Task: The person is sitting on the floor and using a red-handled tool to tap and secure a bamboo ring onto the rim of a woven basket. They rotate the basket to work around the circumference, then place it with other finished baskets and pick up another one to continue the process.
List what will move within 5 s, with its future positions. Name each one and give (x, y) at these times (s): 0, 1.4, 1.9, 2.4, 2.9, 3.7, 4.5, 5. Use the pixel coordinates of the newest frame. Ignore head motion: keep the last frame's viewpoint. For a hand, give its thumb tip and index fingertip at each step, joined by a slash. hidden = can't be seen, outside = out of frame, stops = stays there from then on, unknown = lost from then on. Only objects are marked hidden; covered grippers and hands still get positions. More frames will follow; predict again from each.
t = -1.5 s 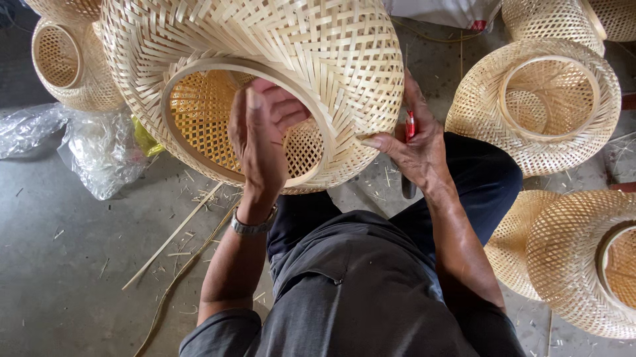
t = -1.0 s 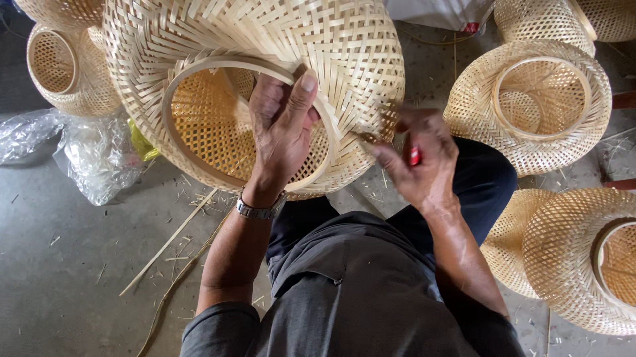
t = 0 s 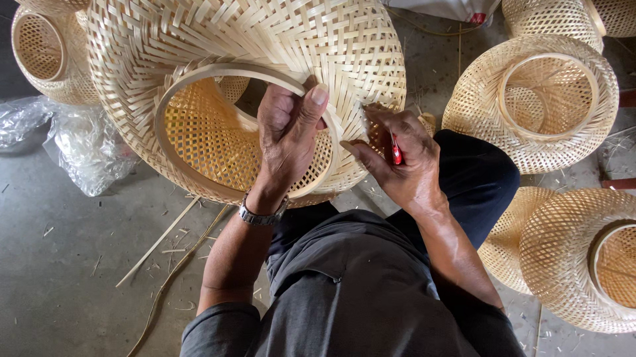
woven bamboo basket: (246, 84) (278, 68) (278, 69) (284, 71) (286, 71) (277, 71) (281, 70) (303, 78)
knife with red band: (396, 154) (424, 151) (436, 186) (468, 157) (462, 158) (461, 143) (481, 102) (465, 124)
left hand: (317, 95)/(319, 84) (363, 117)/(354, 86) (371, 125)/(370, 108) (378, 129)/(381, 104) (380, 130)/(380, 107) (369, 124)/(371, 102) (367, 133)/(366, 115) (290, 42)/(302, 36)
right hand: (347, 151)/(368, 110) (407, 126)/(416, 98) (446, 158)/(434, 135) (403, 152)/(390, 110) (403, 162)/(390, 120) (394, 148)/(381, 107) (443, 59)/(456, 43) (427, 113)/(447, 52)

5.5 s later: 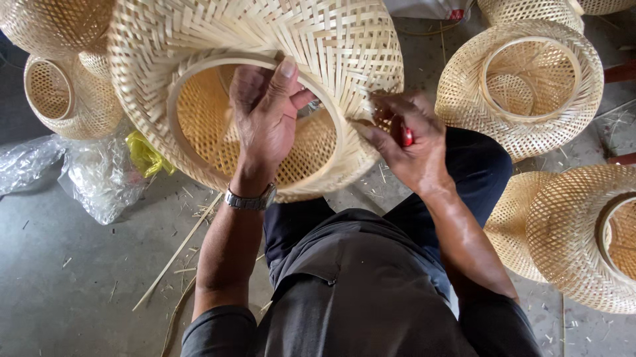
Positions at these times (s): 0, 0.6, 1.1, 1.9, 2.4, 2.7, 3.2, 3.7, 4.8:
woven bamboo basket: (256, 81) (250, 96) (243, 96) (242, 90) (241, 90) (236, 90) (237, 91) (224, 88) (249, 77)
knife with red band: (406, 137) (396, 133) (413, 136) (391, 140) (389, 143) (368, 158) (377, 150) (415, 128) (394, 139)
left hand: (282, 69)/(282, 54) (280, 77)/(280, 61) (262, 76)/(262, 60) (278, 88)/(274, 58) (277, 87)/(271, 56) (270, 92)/(266, 60) (272, 96)/(268, 66) (263, 86)/(265, 76) (247, 58)/(252, 41)
right hand: (362, 132)/(376, 101) (350, 132)/(362, 99) (381, 118)/(393, 98) (345, 134)/(358, 102) (346, 132)/(358, 106) (339, 137)/(348, 108) (338, 144)/(352, 114) (383, 105)/(405, 75) (357, 137)/(391, 72)

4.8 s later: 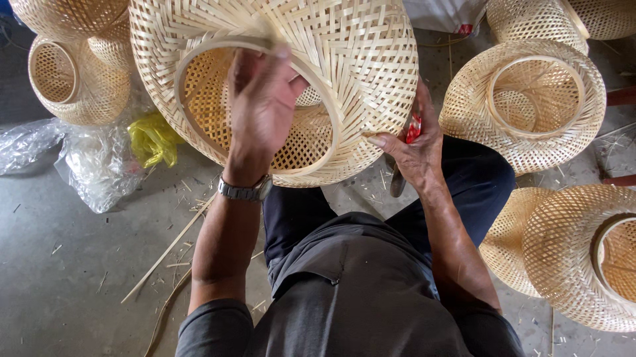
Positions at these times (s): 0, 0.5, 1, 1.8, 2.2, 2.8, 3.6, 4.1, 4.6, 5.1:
woven bamboo basket: (274, 71) (246, 60) (257, 68) (278, 72) (264, 68) (265, 80) (267, 91) (260, 88) (247, 88) (273, 94)
knife with red band: (409, 144) (418, 152) (417, 124) (416, 160) (407, 190) (420, 152) (402, 143) (401, 138) (399, 142) (414, 153)
left hand: (278, 51)/(282, 35) (317, 68)/(315, 68) (342, 120)/(343, 105) (277, 37)/(291, 31) (275, 42)/(285, 27) (288, 54)/(294, 42) (290, 66)/(294, 56) (332, 107)/(325, 100) (330, 105)/(322, 86) (350, 135)/(323, 80)
right hand: (373, 139)/(411, 77) (389, 130)/(408, 105) (373, 136)/(399, 46) (392, 141)/(416, 102) (408, 158)/(395, 155) (377, 142)/(393, 112) (359, 137)/(374, 110) (358, 132)/(373, 105) (398, 147)/(391, 120) (400, 158)/(416, 119)

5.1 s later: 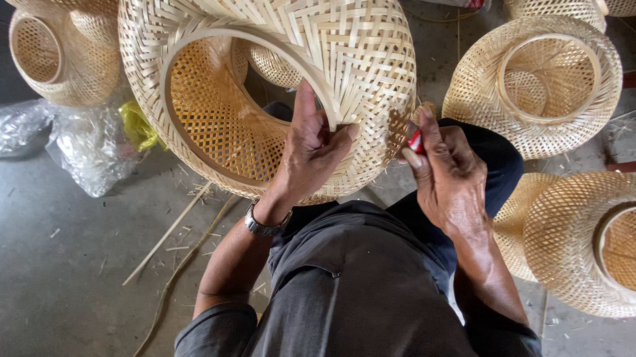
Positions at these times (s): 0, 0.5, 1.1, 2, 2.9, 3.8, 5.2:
woven bamboo basket: (267, 79) (269, 81) (269, 80) (268, 78) (259, 79) (257, 80) (250, 60)
knife with red band: (419, 145) (442, 158) (445, 158) (452, 153) (464, 149) (415, 144) (412, 124)
left hand: (351, 125)/(321, 64) (366, 126)/(327, 64) (369, 126)/(339, 61) (370, 125)/(339, 68) (362, 115)/(336, 62) (348, 117)/(333, 70) (316, 74)/(317, 73)
right hand: (403, 150)/(422, 108) (391, 153)/(405, 120) (402, 145)/(405, 117) (400, 148)/(399, 119) (392, 144)/(395, 111) (368, 140)/(403, 77) (368, 111)/(409, 50)

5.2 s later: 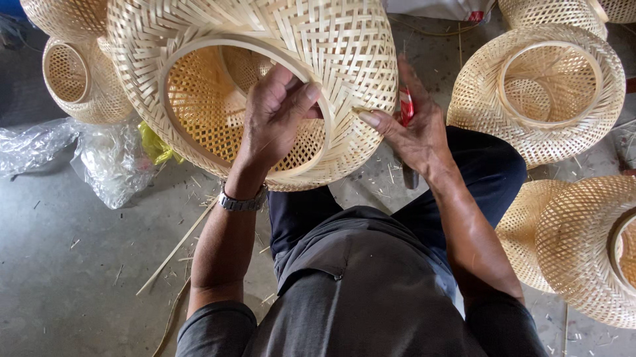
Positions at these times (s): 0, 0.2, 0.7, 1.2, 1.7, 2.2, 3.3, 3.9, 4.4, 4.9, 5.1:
woven bamboo basket: (252, 73) (252, 76) (258, 80) (259, 83) (270, 79) (260, 68) (245, 66) (228, 63) (264, 63) (280, 64) (265, 64)
knife with red band: (407, 129) (404, 133) (399, 140) (400, 145) (409, 152) (423, 152) (405, 137) (417, 103) (421, 106) (417, 146) (432, 141)
left hand: (313, 84)/(314, 84) (328, 101)/(318, 105) (337, 126)/(303, 113) (336, 128)/(306, 121) (173, 61)/(216, 48) (257, 30)/(266, 10) (285, 44)/(288, 29) (314, 81)/(312, 82) (353, 121)/(353, 104) (297, 58)/(303, 54) (311, 54)/(324, 52)
right hand: (365, 118)/(403, 60) (363, 120)/(393, 66) (356, 147)/(396, 92) (355, 153)/(392, 95) (369, 151)/(398, 100) (385, 138)/(403, 116) (363, 127)/(372, 108) (373, 101)/(410, 46) (369, 108)/(406, 33) (384, 132)/(414, 85) (407, 109)/(433, 82)

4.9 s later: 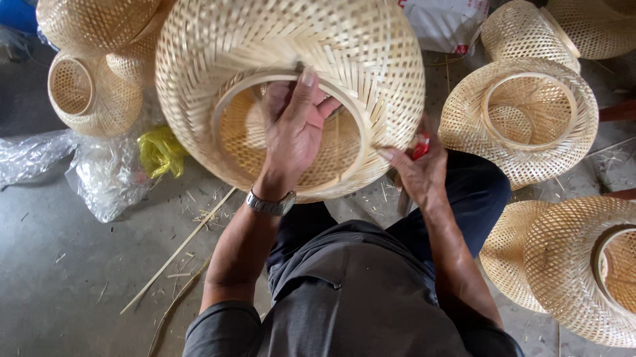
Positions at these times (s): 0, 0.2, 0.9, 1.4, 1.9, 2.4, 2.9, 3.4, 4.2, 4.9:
woven bamboo basket: (290, 84) (277, 83) (276, 82) (301, 90) (305, 84) (318, 94) (324, 89) (342, 66) (301, 103) (293, 94)
knife with red band: (414, 164) (428, 160) (424, 120) (436, 149) (454, 132) (470, 140) (481, 143) (403, 196) (415, 151) (415, 154)
left hand: (307, 79)/(313, 76) (321, 76)/(332, 75) (353, 122)/(353, 119) (329, 97)/(339, 90) (362, 125)/(366, 111) (384, 142)/(383, 124) (381, 127)/(375, 104) (271, 88)/(289, 64) (198, 132)/(214, 115) (183, 132)/(197, 109)
right hand: (384, 150)/(412, 108) (405, 129)/(429, 106) (375, 102)/(408, 57) (403, 129)/(422, 100) (405, 117)/(448, 72) (426, 114)/(454, 82) (449, 115)/(465, 93) (418, 140)/(404, 135) (404, 128)/(404, 121) (400, 146)/(401, 110)

